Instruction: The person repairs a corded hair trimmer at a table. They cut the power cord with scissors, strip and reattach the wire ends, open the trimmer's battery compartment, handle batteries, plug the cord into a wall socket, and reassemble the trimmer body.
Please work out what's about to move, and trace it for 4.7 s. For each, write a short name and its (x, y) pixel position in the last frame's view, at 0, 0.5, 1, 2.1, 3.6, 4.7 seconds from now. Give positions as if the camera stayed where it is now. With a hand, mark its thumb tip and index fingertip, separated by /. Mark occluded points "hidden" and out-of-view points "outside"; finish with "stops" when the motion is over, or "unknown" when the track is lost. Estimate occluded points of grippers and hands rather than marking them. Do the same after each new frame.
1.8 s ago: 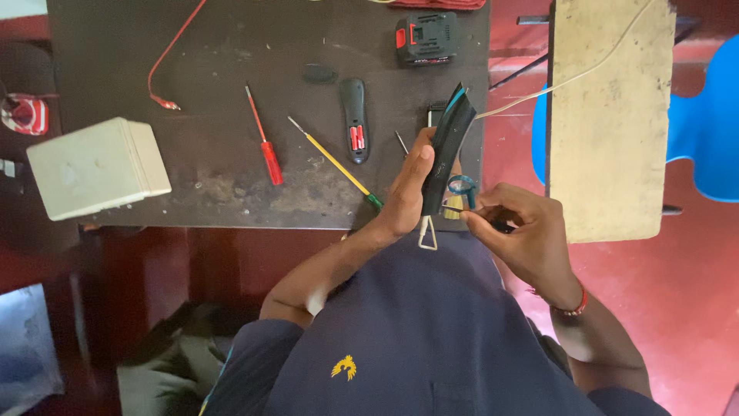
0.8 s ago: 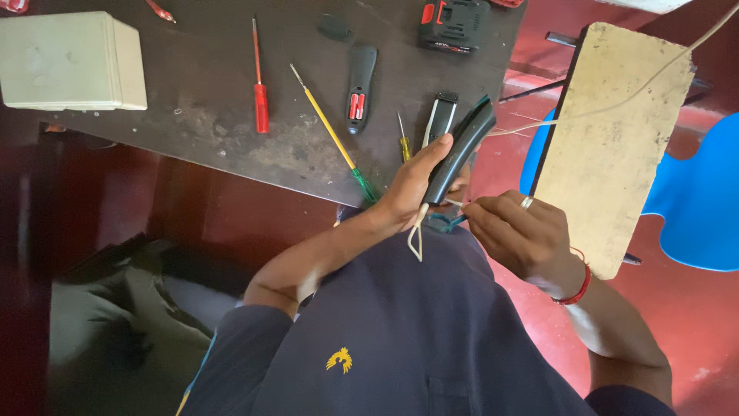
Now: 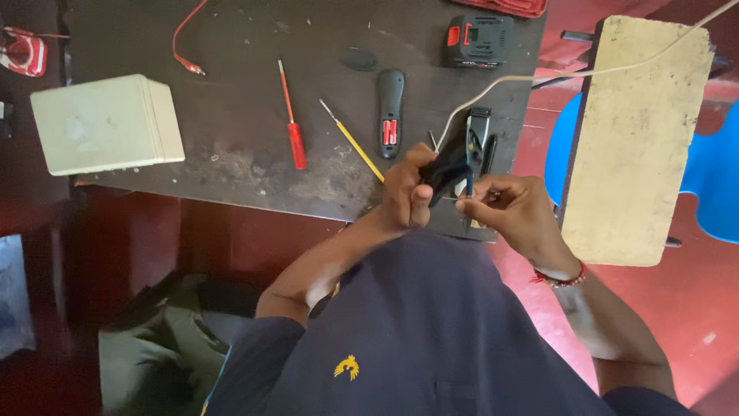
black hair trimmer with teal trim: (448, 169) (441, 157) (445, 134) (497, 161) (415, 134) (491, 172)
teal-handled scissors: (469, 194) (454, 198) (473, 198) (514, 226) (425, 198) (491, 206)
white charging cord: (543, 77) (522, 65) (561, 137) (582, 127) (500, 116) (565, 62)
left hand: (428, 187)/(438, 157) (418, 177)/(426, 150) (422, 125)/(446, 157) (479, 157)/(490, 176) (387, 136)/(410, 152) (471, 194)/(472, 161)
right hand: (462, 204)/(468, 207) (448, 196)/(454, 208) (480, 200)/(478, 192) (521, 234)/(513, 221) (424, 203)/(429, 192) (484, 207)/(487, 217)

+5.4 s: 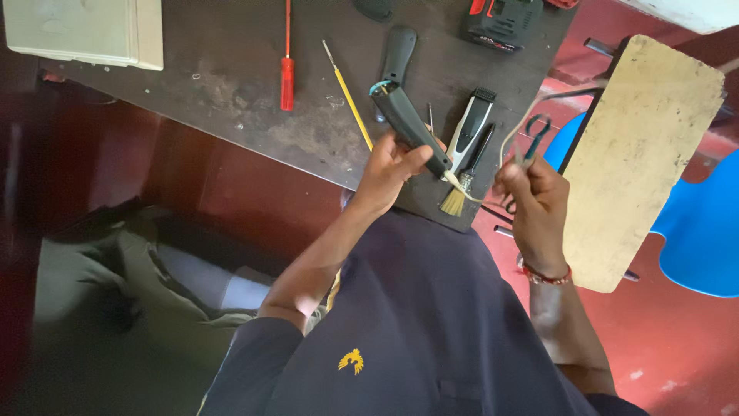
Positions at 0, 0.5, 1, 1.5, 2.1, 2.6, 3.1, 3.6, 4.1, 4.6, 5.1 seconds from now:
black hair trimmer with teal trim: (410, 127) (416, 125) (412, 119) (427, 134) (412, 122) (446, 138) (478, 158) (467, 166) (453, 153) (434, 134) (464, 150)
teal-handled scissors: (522, 164) (484, 155) (473, 155) (482, 164) (531, 168) (502, 190) (525, 202) (531, 218) (480, 233) (446, 232) (457, 238)
white charging cord: (543, 98) (555, 134) (541, 119) (547, 83) (541, 149) (557, 141) (618, 128) (613, 139) (580, 135) (547, 136) (563, 147)
left hand: (425, 150)/(426, 134) (428, 149)/(425, 131) (422, 149)/(423, 123) (435, 165)/(429, 137) (405, 118)/(431, 115) (453, 130)/(471, 144) (515, 192)/(507, 158) (495, 184)/(493, 162) (437, 115)/(473, 158) (419, 89)/(452, 145) (456, 103)/(480, 161)
right hand: (509, 166)/(502, 175) (439, 182)/(470, 171) (427, 174)/(462, 172) (430, 178)/(469, 183) (516, 171)/(502, 183) (490, 201)/(496, 191) (524, 209)/(518, 206) (528, 218)/(536, 211) (488, 234)/(492, 224) (453, 227)/(460, 225) (463, 237)/(468, 233)

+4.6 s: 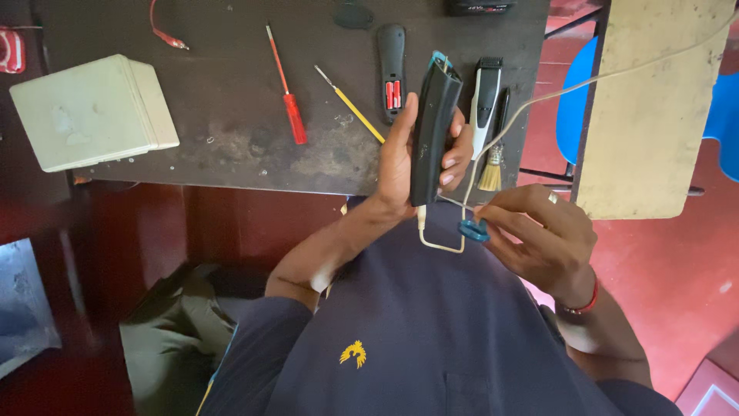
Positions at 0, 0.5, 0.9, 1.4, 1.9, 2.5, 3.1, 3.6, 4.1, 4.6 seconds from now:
black hair trimmer with teal trim: (432, 131) (465, 136) (490, 138) (509, 139) (506, 142) (505, 208) (480, 143) (488, 139) (496, 184) (468, 161)
teal-handled scissors: (472, 220) (485, 222) (511, 222) (540, 220) (538, 197) (509, 172) (506, 206) (508, 209) (512, 169) (516, 177)
white charging cord: (543, 98) (562, 104) (584, 90) (602, 81) (610, 64) (552, 0) (602, 66) (614, 81) (597, 6) (591, 19)
left hand: (405, 93)/(452, 135) (444, 95)/(484, 142) (476, 97)/(510, 147) (491, 102)/(530, 144) (490, 125)/(519, 133) (505, 238)/(505, 175) (468, 153)/(493, 118) (477, 123)/(503, 117) (496, 211)/(502, 151) (460, 189)/(477, 133)
right hand: (477, 212)/(484, 208) (490, 219)/(495, 214) (519, 229)/(514, 215) (541, 219)/(549, 212) (533, 200)/(542, 197) (510, 187)/(509, 190) (514, 209)/(519, 198) (517, 219)/(514, 202) (503, 183)/(509, 178) (513, 177)/(514, 181)

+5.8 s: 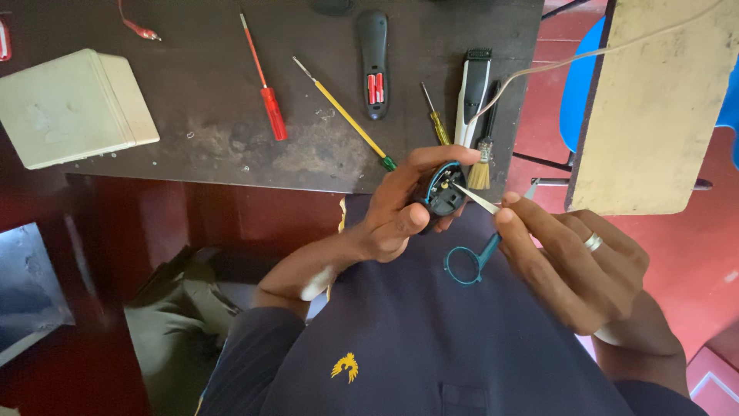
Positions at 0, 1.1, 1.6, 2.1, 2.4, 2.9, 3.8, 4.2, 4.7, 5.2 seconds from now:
black hair trimmer with teal trim: (442, 192) (438, 211) (438, 213) (433, 219) (420, 217) (427, 180) (445, 204) (447, 205) (449, 203) (435, 206)
teal-handled scissors: (502, 220) (509, 218) (512, 210) (492, 218) (475, 223) (493, 207) (489, 244) (490, 245) (491, 250) (497, 233)
white charging cord: (554, 65) (520, 46) (467, 71) (465, 71) (437, 87) (485, 89) (548, 86) (530, 83) (488, 100) (472, 94)
left hand: (413, 215)/(465, 160) (427, 244)/(455, 169) (429, 243)/(459, 173) (430, 245)/(459, 185) (415, 234)/(451, 189) (412, 196)/(443, 144) (425, 201)/(480, 176) (428, 201)/(482, 173) (424, 228)/(469, 170) (425, 237)/(450, 167)
right hand: (507, 218)/(503, 203) (501, 220)/(519, 209) (501, 218)/(509, 227) (494, 217)/(492, 245) (475, 211)/(485, 251) (489, 204)/(482, 221) (498, 243)/(492, 226) (508, 248)/(495, 230) (498, 255)/(499, 233) (488, 241)/(505, 240)

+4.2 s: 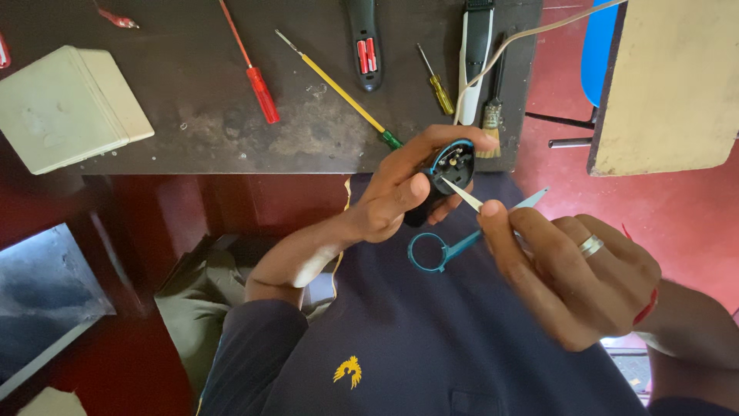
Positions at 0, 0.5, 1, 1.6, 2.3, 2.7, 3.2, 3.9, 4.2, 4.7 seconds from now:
black hair trimmer with teal trim: (442, 180) (444, 178) (432, 182) (426, 177) (358, 117) (333, 117) (291, 115) (310, 100) (317, 92) (415, 105)
teal-handled scissors: (491, 220) (496, 223) (505, 204) (499, 201) (500, 165) (433, 167) (350, 148) (424, 148) (494, 123) (470, 106)
white charging cord: (525, 34) (479, 58) (463, 55) (436, 66) (516, 119) (477, 117) (421, 102) (440, 92) (444, 61) (562, 30)
left hand: (419, 176)/(480, 143) (417, 205)/(466, 140) (422, 216)/(445, 139) (429, 209)/(444, 134) (314, 78)/(372, 62) (291, 74)/(348, 65) (254, 77)/(303, 64) (283, 65)/(318, 62) (328, 78)/(333, 56) (446, 119)/(440, 88)
right hand: (512, 222)/(495, 202) (502, 230)/(499, 206) (490, 217)/(509, 214) (486, 210)/(477, 209) (518, 166)/(493, 157) (462, 174)/(454, 166) (407, 168)/(400, 152) (468, 171)/(463, 167) (513, 148)/(509, 149) (493, 117)/(480, 145)

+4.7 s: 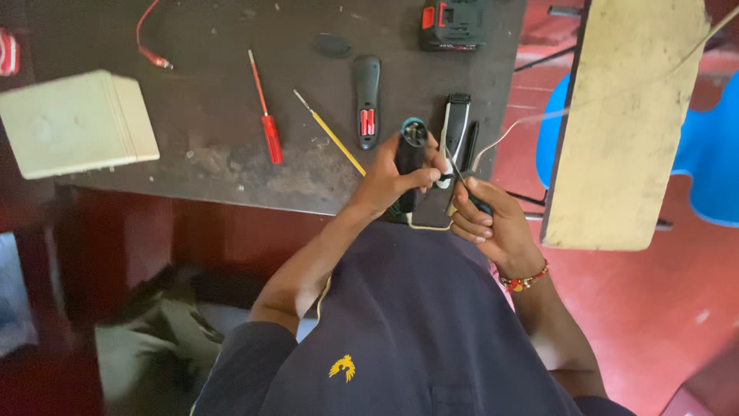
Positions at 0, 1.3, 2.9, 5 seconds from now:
black hair trimmer with teal trim: (410, 159) (366, 168) (378, 112) (487, 122)
teal-handled scissors: (461, 179) (404, 155) (289, 29) (289, 29)
white charging cord: (531, 118) (516, 117) (677, 42) outside
left hand: (436, 175)/(432, 148) (391, 159)/(388, 159) (371, 105)/(379, 91) (484, 120)/(482, 105)
right hand: (475, 178)/(463, 199) (419, 167)/(395, 164) (408, 164)/(413, 154) unknown

